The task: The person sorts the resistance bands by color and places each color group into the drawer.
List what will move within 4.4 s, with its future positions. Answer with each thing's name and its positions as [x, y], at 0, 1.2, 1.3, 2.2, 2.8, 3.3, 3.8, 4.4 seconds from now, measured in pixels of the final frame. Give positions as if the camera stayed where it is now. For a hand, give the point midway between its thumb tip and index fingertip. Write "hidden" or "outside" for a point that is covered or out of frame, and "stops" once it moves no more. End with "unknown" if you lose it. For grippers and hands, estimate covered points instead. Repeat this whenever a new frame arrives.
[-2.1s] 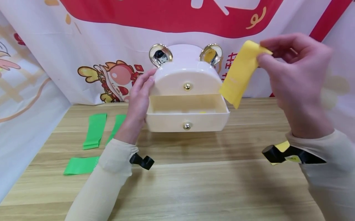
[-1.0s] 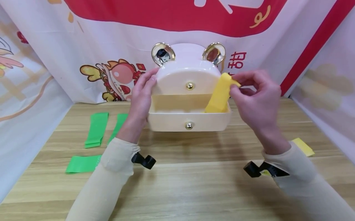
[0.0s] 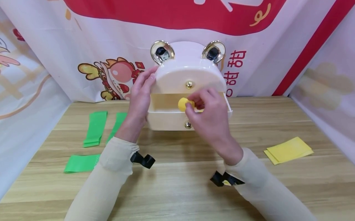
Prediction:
yellow resistance band: [289, 150] [289, 150] [289, 150] [289, 150] [289, 150] [290, 152] [287, 149] [280, 141]
right hand: [186, 102] [221, 91] [234, 89] [297, 113] [300, 138] [300, 143] unknown

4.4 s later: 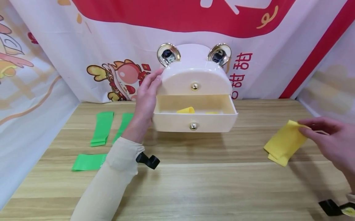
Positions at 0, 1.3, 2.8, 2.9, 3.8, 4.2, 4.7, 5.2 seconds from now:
yellow resistance band: [286, 142] [264, 81] [221, 100] [214, 101] [185, 106] [180, 112] [190, 108] [190, 108]
right hand: [294, 124] [280, 55] [226, 90] [219, 94] [180, 107] [172, 113] [181, 110] [196, 124]

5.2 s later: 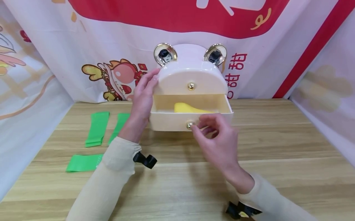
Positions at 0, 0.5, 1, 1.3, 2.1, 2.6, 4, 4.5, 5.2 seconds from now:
wide white drawer with gold knob: [191, 117] [192, 117] [192, 116] [192, 110] [191, 105] stops
left hand: [155, 72] [156, 72] [155, 72] [155, 72] [156, 73] [155, 73] [154, 73] [149, 100] [183, 124]
right hand: [192, 123] [186, 127] [187, 124] [188, 117] [187, 108] [186, 107] [216, 66] stops

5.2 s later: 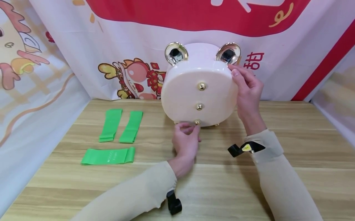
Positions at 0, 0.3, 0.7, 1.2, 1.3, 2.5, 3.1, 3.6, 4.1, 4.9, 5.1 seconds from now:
curved white drawer with gold knob: [197, 121] [198, 121] [198, 121] [198, 121] [198, 122] [199, 130] stops
green resistance band: [109, 156] [109, 156] [109, 156] [109, 156] [109, 156] [109, 156] [109, 156] [109, 156] [110, 159] [116, 158] [118, 157]
left hand: [192, 124] [196, 122] [196, 121] [197, 124] [197, 125] [197, 139] [170, 139] [134, 148] [129, 157] [133, 154] [134, 152]

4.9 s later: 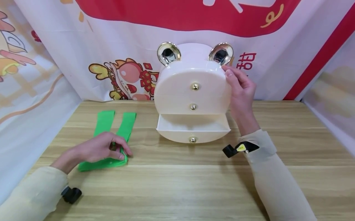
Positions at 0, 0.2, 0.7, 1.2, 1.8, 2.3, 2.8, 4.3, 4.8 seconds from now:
green resistance band: [104, 163] [106, 163] [127, 151] [148, 131] [160, 124] [182, 108] [202, 112] [194, 122] [186, 127]
left hand: [126, 157] [127, 155] [131, 141] [143, 117] [160, 104] [181, 89] [202, 88] [189, 111] [172, 118]

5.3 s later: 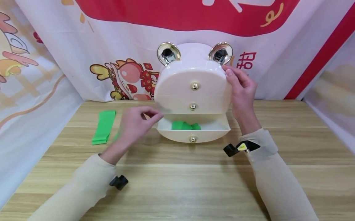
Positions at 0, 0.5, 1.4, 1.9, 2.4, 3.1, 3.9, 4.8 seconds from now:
green resistance band: [127, 130] [127, 130] [127, 127] [126, 123] [133, 118] [141, 110] [172, 107] [205, 111]
left hand: [160, 115] [125, 128] [121, 141] [120, 121] [121, 106] [128, 96] [158, 89] [202, 93]

